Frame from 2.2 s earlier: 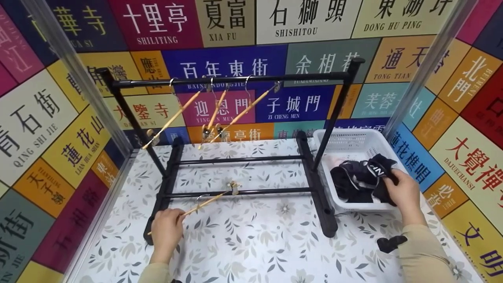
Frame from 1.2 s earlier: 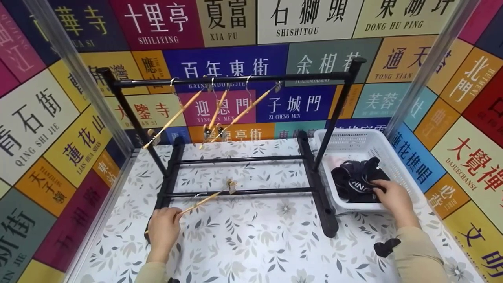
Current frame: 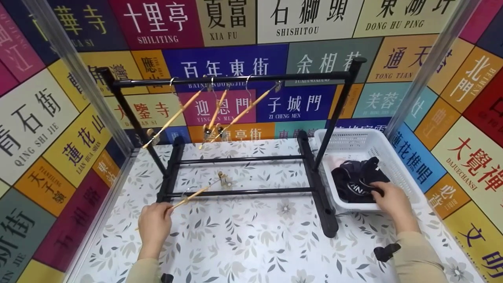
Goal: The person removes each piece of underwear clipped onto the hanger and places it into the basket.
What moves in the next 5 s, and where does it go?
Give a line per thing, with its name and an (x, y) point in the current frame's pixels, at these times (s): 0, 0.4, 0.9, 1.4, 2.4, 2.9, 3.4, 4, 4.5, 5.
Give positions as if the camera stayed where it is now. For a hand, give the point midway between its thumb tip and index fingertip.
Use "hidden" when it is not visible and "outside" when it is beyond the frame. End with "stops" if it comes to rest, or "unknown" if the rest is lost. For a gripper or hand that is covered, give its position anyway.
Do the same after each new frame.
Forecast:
wooden clip hanger: (185, 200) (180, 197) (175, 191) (171, 186) (154, 168) (143, 157) (146, 160) (161, 149) (165, 140) (163, 136)
left hand: (177, 203) (173, 200) (170, 194) (165, 189) (148, 172) (138, 160) (139, 163) (155, 151) (160, 143) (159, 137)
right hand: (376, 183) (376, 181) (372, 178) (358, 180) (337, 186) (327, 188) stops

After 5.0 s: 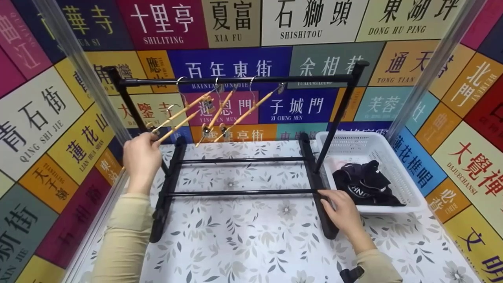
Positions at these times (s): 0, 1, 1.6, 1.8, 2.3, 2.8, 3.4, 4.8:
wooden clip hanger: (167, 135) (183, 113) (187, 110) (188, 109) (194, 108) (196, 108) (199, 104) (197, 108)
left hand: (163, 136) (179, 117) (183, 113) (185, 113) (188, 115) (194, 120) (195, 114) (194, 115)
right hand: (325, 192) (321, 190) (304, 192) (301, 194) (299, 197) stops

